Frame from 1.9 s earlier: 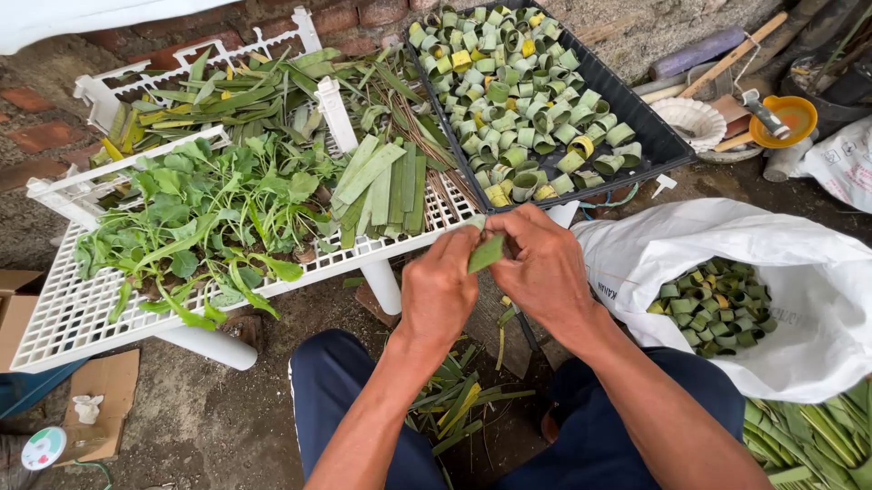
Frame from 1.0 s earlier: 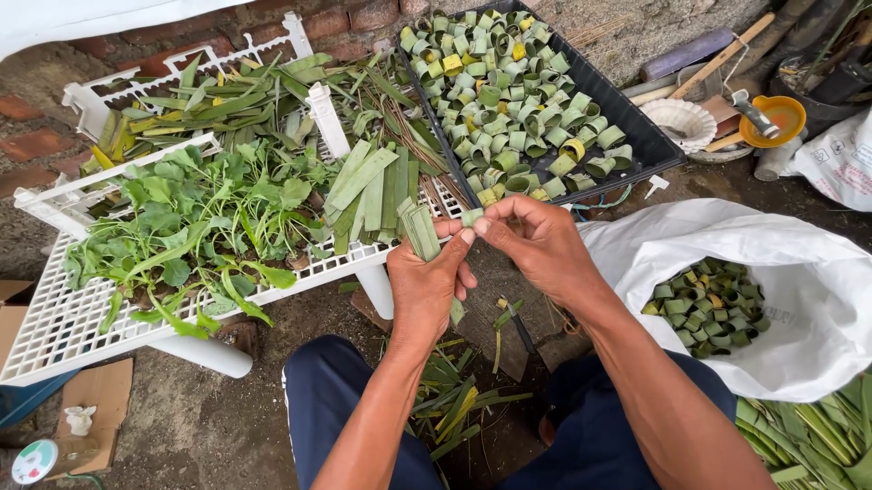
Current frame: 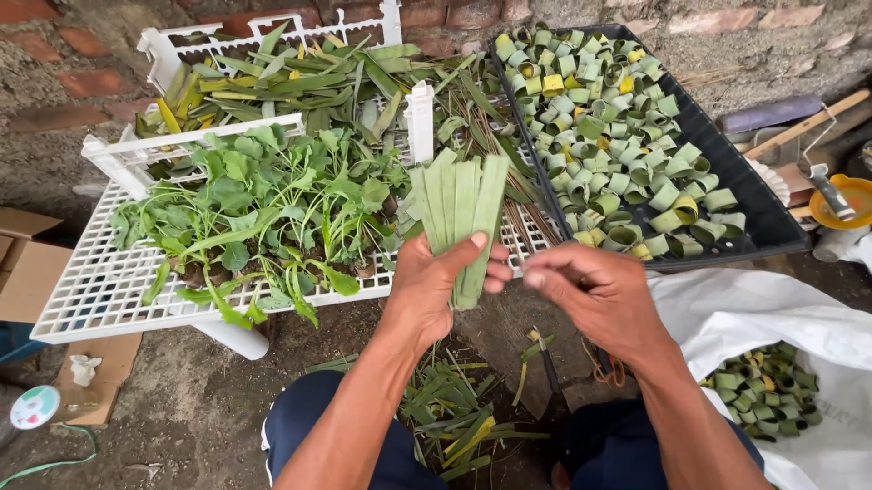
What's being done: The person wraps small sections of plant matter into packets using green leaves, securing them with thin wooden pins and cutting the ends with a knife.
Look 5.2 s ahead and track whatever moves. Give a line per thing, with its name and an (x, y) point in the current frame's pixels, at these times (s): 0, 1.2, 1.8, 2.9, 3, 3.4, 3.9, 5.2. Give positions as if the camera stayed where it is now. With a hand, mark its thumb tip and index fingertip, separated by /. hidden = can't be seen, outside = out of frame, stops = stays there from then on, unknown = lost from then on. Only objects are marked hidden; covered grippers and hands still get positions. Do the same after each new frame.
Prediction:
bunch of green leaf strips: (461, 225) (499, 259) (519, 250) (539, 252) (547, 254) (584, 268) (600, 280) (519, 339)
left hand: (478, 239)/(482, 231) (523, 278)/(526, 280) (536, 278)/(541, 279) (541, 256)/(552, 242) (554, 259)/(571, 246) (592, 293)/(607, 287) (595, 300)/(617, 289) (554, 354)/(570, 372)
right hand: (534, 274)/(524, 261) (569, 228)/(569, 191) (566, 234)/(577, 204) (573, 243)/(573, 215) (591, 241)/(587, 217) (618, 279)/(620, 249) (645, 278)/(632, 280) (593, 278)/(588, 269)

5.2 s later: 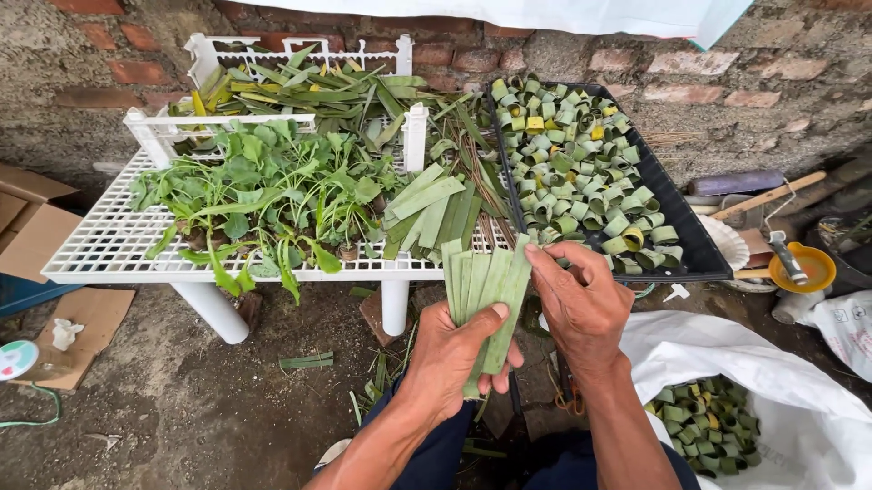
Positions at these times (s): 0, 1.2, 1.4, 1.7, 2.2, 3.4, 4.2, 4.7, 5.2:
bunch of green leaf strips: (474, 299) (461, 262) (458, 265) (464, 266) (487, 273) (460, 260) (509, 299) (547, 308) (485, 217)
green leaf strip ring: (508, 302) (511, 298) (511, 301) (517, 296) (534, 292) (505, 276) hidden hidden (532, 244)
left hand: (500, 313)/(511, 330) (490, 286)/(495, 274) (488, 286)/(495, 275) (495, 279)/(507, 278) (526, 300)/(516, 294) (505, 288)/(495, 275) (516, 299)/(521, 289) (513, 301)/(538, 288) (526, 254)/(516, 247)
right hand: (539, 264)/(531, 248) (523, 294)/(513, 283) (523, 297)/(513, 285) (528, 290)/(531, 270) (546, 284)/(545, 274) (543, 302)/(528, 271) (532, 307)/(525, 280) (540, 309)/(540, 282) (554, 261)/(543, 247)

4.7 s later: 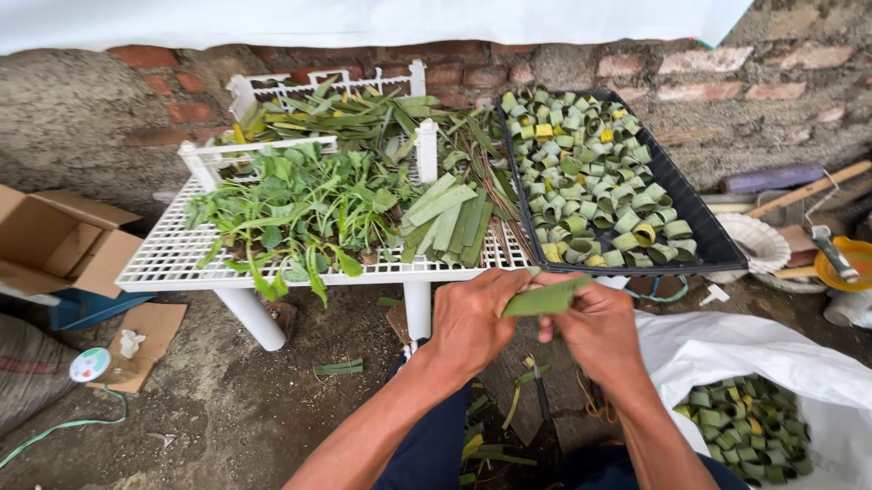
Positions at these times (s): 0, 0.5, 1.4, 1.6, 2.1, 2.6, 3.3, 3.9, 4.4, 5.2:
bunch of green leaf strips: (542, 298) (483, 216) (471, 226) (476, 233) (541, 249) (565, 211) (533, 208) (551, 211) (543, 221) (522, 215)
green leaf strip ring: hidden (527, 239) (508, 253) (514, 244) hidden hidden hidden hidden hidden hidden
green leaf strip ring: hidden hidden hidden hidden hidden hidden hidden (580, 228) (585, 235) (550, 232)
left hand: (510, 292)/(532, 280) (521, 249)/(514, 243) (502, 254)/(505, 254) (505, 245)/(512, 244) (524, 248)/(535, 242) (597, 205)/(580, 204) (552, 203)/(559, 197) (584, 234)/(573, 238) (561, 243)/(567, 249) (532, 225)/(548, 217)
right hand: (537, 300)/(537, 276) (546, 253)/(535, 240) (525, 261)/(511, 254) (528, 252)/(513, 243) (546, 250)/(533, 247) (685, 227)/(678, 222) (578, 265)/(569, 266) (605, 214)/(613, 182) (602, 221)/(605, 210) (559, 235)/(564, 226)

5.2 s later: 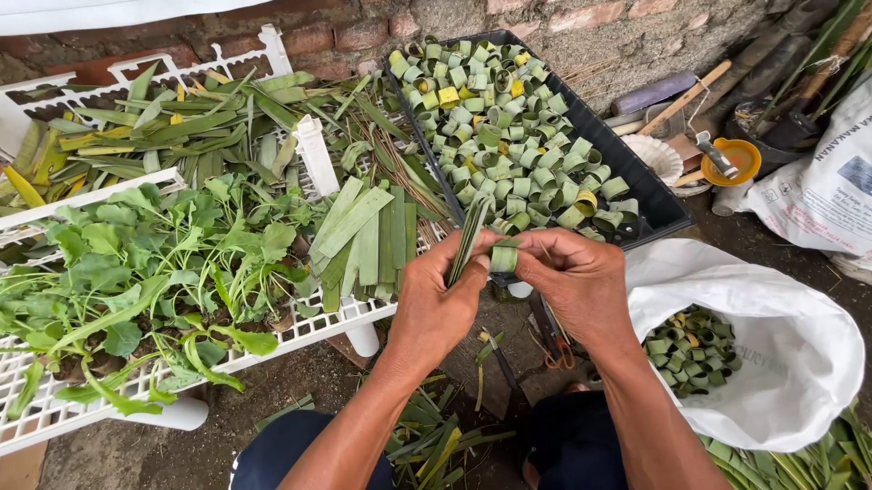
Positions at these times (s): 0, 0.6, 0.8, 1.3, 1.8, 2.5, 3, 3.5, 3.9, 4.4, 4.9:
bunch of green leaf strips: (466, 245) (470, 241) (448, 231) (456, 229) (486, 253) (451, 254) (489, 231) (489, 213) (489, 228) (480, 257) (455, 237)
green leaf strip ring: (504, 256) (504, 261) (493, 252) (488, 241) (495, 252) (505, 268) (515, 249) (534, 214) hidden hidden hidden
left hand: (483, 256)/(499, 242) (502, 272)/(496, 265) (490, 256)/(484, 251) (483, 246)/(481, 238) (492, 257)/(500, 251) (502, 272)/(498, 270) (514, 262)/(512, 258) (527, 214)/(525, 215) (506, 215)/(507, 200) (517, 269)/(506, 267) (485, 274)/(487, 272)
right hand: (513, 253)/(515, 239) (513, 247)/(511, 237) (534, 245)/(511, 217) (516, 260)/(507, 236) (504, 267)/(502, 249) (533, 274)/(513, 273) (528, 264)/(518, 261) (609, 217)/(600, 214) (606, 230)/(602, 209) (535, 223)/(534, 191) (514, 213)/(510, 208)

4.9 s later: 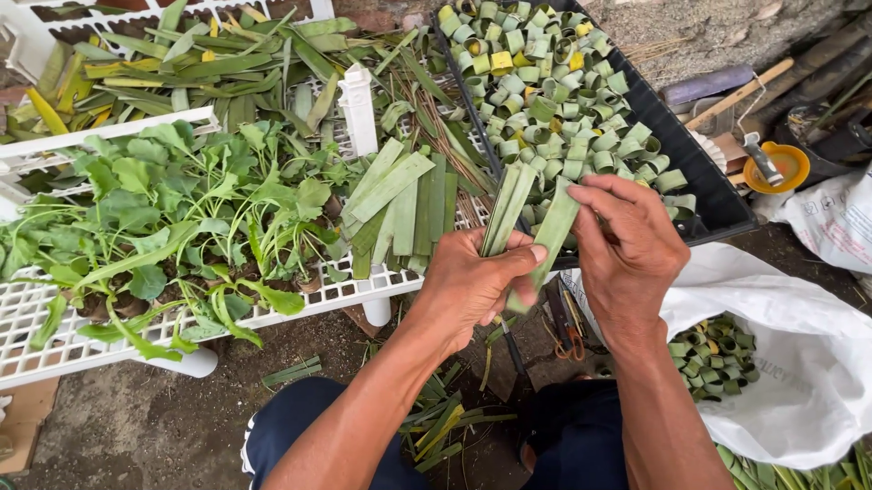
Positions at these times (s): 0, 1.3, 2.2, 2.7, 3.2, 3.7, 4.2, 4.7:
bunch of green leaf strips: (505, 215) (476, 195) (477, 181) (505, 203) (526, 224) (469, 194) (475, 239) (479, 245)
green leaf strip ring: (548, 242) (529, 232) (511, 206) (521, 211) (527, 215) (532, 220) (532, 229) (535, 246)
left hand: (534, 257)/(534, 255) (533, 240)/(513, 224) (510, 213)/(496, 198) (514, 223)/(524, 214) (518, 231)/(532, 209) (517, 231)/(515, 215) (517, 234)/(519, 232) (522, 250)/(528, 249)
right hand: (573, 196)/(572, 190) (542, 224)/(540, 209) (553, 234)/(546, 199) (545, 235)/(539, 209) (540, 228)/(537, 229) (556, 234)/(548, 222) (566, 239)/(542, 231) (559, 255)/(541, 252)

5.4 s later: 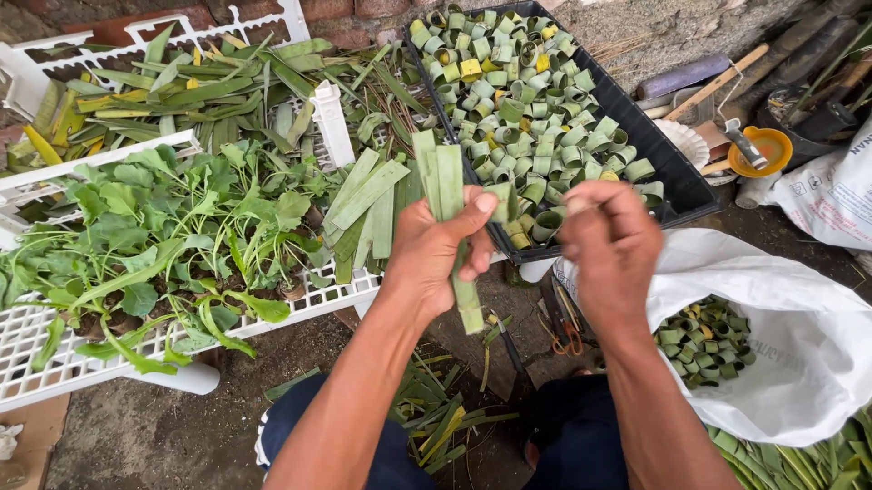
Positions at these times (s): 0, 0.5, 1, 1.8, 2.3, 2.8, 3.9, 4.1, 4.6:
bunch of green leaf strips: (448, 225) (426, 211) (419, 197) (473, 215) (446, 190) (477, 206) (448, 195) (505, 224) (428, 201)
green leaf strip ring: hidden hidden hidden (507, 243) (498, 224) (505, 240) (483, 222) stops
left hand: (486, 200)/(487, 199) (431, 157)/(442, 176) (443, 190)/(452, 184) (508, 259)/(497, 261) (473, 229)/(463, 183) (489, 235)/(501, 220) (484, 232)/(473, 217) (485, 236)/(489, 221) (487, 233)/(477, 229)
right hand: (573, 203)/(566, 199) (526, 254)/(520, 259) (492, 283)/(484, 283) (539, 197)/(531, 186) (512, 226)/(520, 207) (509, 236)/(514, 226) (506, 245)/(501, 218) (500, 245)/(487, 230) (513, 241)/(498, 232)

